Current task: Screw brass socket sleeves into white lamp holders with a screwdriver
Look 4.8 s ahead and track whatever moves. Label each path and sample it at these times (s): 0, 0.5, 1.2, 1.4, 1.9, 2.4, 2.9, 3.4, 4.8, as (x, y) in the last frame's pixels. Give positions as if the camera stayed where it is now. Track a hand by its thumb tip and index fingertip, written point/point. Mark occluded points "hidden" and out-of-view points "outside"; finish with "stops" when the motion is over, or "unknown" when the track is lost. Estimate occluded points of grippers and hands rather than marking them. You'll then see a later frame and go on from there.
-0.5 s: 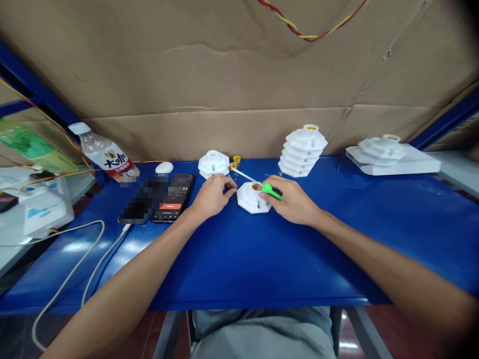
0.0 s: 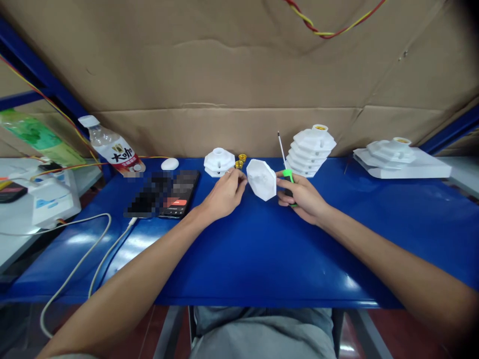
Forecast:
green-handled screwdriver: (287, 174) (279, 179) (281, 179) (283, 178) (282, 178) (282, 178) (281, 179) (280, 179) (273, 191)
left hand: (245, 181)/(246, 184) (251, 178)/(252, 179) (250, 177)/(254, 178) (253, 180)/(257, 178) (253, 184)/(259, 188) (254, 181)/(257, 181) (253, 181)/(256, 181) (254, 181)/(256, 180) (261, 181)/(262, 183)
right hand: (271, 181)/(276, 179) (263, 189)/(269, 185) (265, 189)/(273, 186) (268, 187)/(276, 186) (267, 190)/(275, 191) (267, 189)/(273, 187) (267, 190)/(270, 188) (266, 190)/(269, 188) (267, 194)/(261, 191)

